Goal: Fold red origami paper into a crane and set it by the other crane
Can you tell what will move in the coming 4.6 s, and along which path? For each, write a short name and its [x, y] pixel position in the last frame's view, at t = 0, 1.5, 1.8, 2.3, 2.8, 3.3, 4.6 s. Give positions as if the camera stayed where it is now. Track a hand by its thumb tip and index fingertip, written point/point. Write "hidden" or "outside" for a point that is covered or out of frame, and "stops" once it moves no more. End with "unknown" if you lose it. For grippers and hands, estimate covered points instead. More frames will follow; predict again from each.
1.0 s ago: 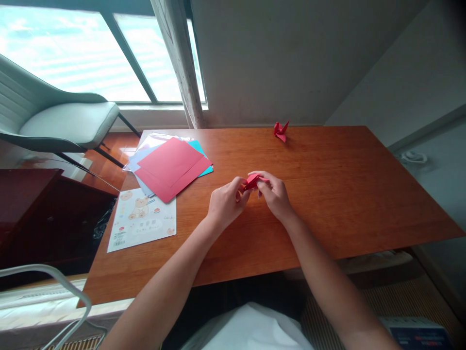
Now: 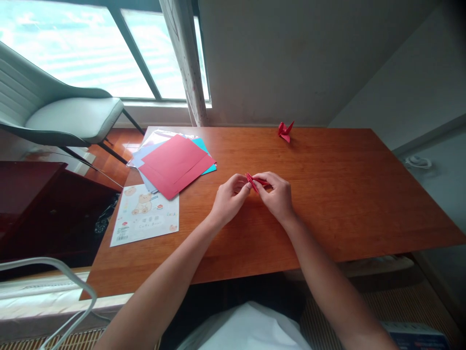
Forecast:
left hand: [253, 184]/[252, 185] [246, 187]/[245, 194] [247, 187]/[246, 192] [251, 180]/[253, 174] [257, 189]/[254, 190] [257, 188]/[252, 186] [245, 174]/[246, 185]
right hand: [255, 181]/[251, 181] [252, 183]/[248, 184] [253, 182]/[248, 183] [256, 179]/[255, 176] [267, 171]/[259, 172] [252, 183]/[252, 180] [255, 183]/[253, 183]

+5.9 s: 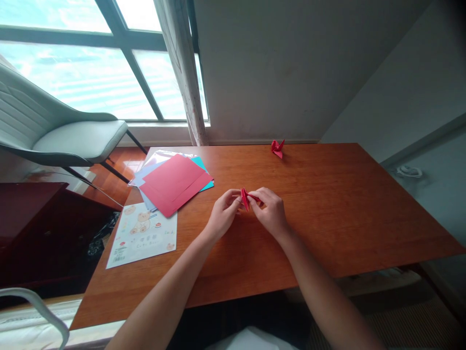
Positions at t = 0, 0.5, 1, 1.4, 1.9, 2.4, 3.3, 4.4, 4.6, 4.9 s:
left hand: [246, 196]/[247, 195] [244, 198]/[245, 194] [251, 204]/[248, 195] [245, 203]/[249, 200] [241, 202]/[243, 204] [245, 206]/[242, 215] [242, 202]/[234, 215] [239, 197]/[235, 210] [238, 196]/[233, 210] [233, 199]/[229, 214]
right hand: [250, 198]/[245, 199] [249, 199]/[244, 199] [248, 200]/[243, 199] [248, 201]/[242, 200] [248, 200]/[244, 199] [249, 205]/[247, 211] [262, 199]/[266, 210] [262, 197]/[267, 208] [263, 196]/[268, 208] [267, 197]/[271, 211]

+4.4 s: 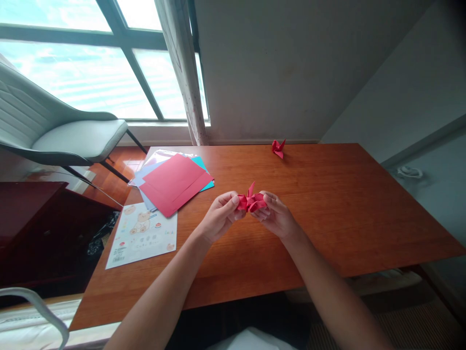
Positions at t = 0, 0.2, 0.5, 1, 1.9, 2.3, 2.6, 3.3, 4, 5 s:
left hand: [240, 197]/[236, 211] [239, 197]/[233, 210] [234, 199]/[230, 214] [229, 193]/[226, 213] [224, 192]/[222, 212] [229, 189]/[229, 204] [228, 188]/[227, 203] [237, 191]/[235, 203] [239, 192]/[238, 199] [243, 199]/[240, 207]
right hand: [263, 197]/[268, 208] [264, 197]/[269, 209] [268, 197]/[272, 211] [271, 196]/[273, 210] [273, 193]/[272, 208] [276, 190]/[276, 207] [274, 190]/[274, 208] [258, 192]/[257, 202] [260, 189]/[259, 199] [250, 196]/[249, 202]

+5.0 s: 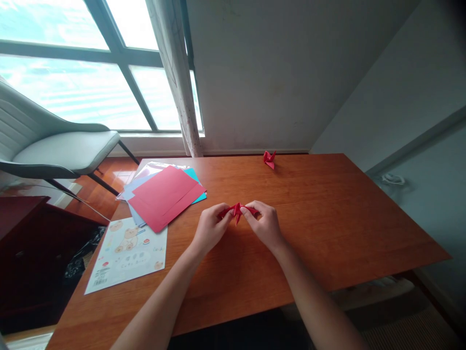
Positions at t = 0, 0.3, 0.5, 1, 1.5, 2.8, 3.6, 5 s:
left hand: [235, 212]/[232, 220] [237, 210]/[236, 219] [236, 210]/[234, 219] [235, 209]/[233, 219] [233, 207]/[230, 218] [230, 205]/[228, 217] [234, 206]/[234, 215] [227, 205]/[227, 218]
right hand: [242, 209]/[242, 215] [246, 205]/[245, 214] [251, 203]/[252, 213] [253, 202]/[254, 211] [252, 202]/[253, 212] [252, 202]/[253, 212] [250, 202]/[251, 214] [255, 202]/[258, 214]

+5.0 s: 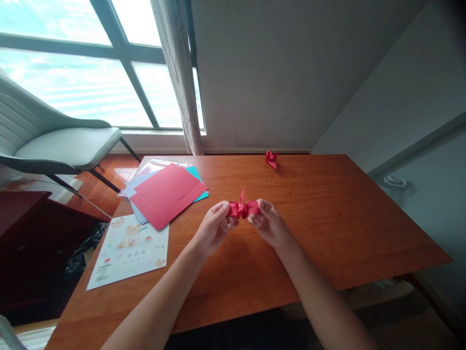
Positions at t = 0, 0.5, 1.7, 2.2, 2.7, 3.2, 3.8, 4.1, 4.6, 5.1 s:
left hand: [230, 203]/[229, 216] [225, 202]/[227, 214] [226, 200]/[226, 202] [229, 201]/[225, 203] [230, 202]/[228, 196] [235, 205]/[234, 205] [236, 212]/[242, 212] [236, 210]/[241, 211] [235, 209]/[239, 209] [239, 211]/[242, 209]
right hand: [258, 201]/[260, 213] [264, 199]/[263, 211] [258, 196]/[255, 199] [257, 196]/[255, 199] [258, 197]/[255, 200] [254, 200]/[251, 204] [247, 207]/[243, 204] [249, 204]/[245, 203] [250, 203]/[245, 202] [247, 207]/[243, 208]

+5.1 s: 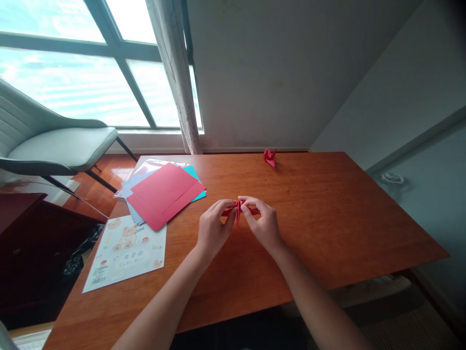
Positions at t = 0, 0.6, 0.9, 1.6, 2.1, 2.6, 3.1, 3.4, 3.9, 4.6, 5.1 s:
left hand: [236, 210]/[239, 208] [236, 208]/[234, 212] [236, 209]/[234, 211] [236, 209]/[236, 211] [237, 208]/[234, 209] [236, 206]/[230, 207] [236, 205]/[235, 217] [232, 203]/[232, 215] stops
right hand: [244, 207]/[240, 207] [242, 210]/[237, 207] [244, 207]/[239, 207] [244, 208]/[242, 208] [241, 211]/[238, 209] [241, 209]/[242, 209] [252, 199]/[253, 212] [253, 198]/[253, 210] [255, 195]/[253, 207] [244, 210]/[244, 223] [246, 209]/[247, 220]

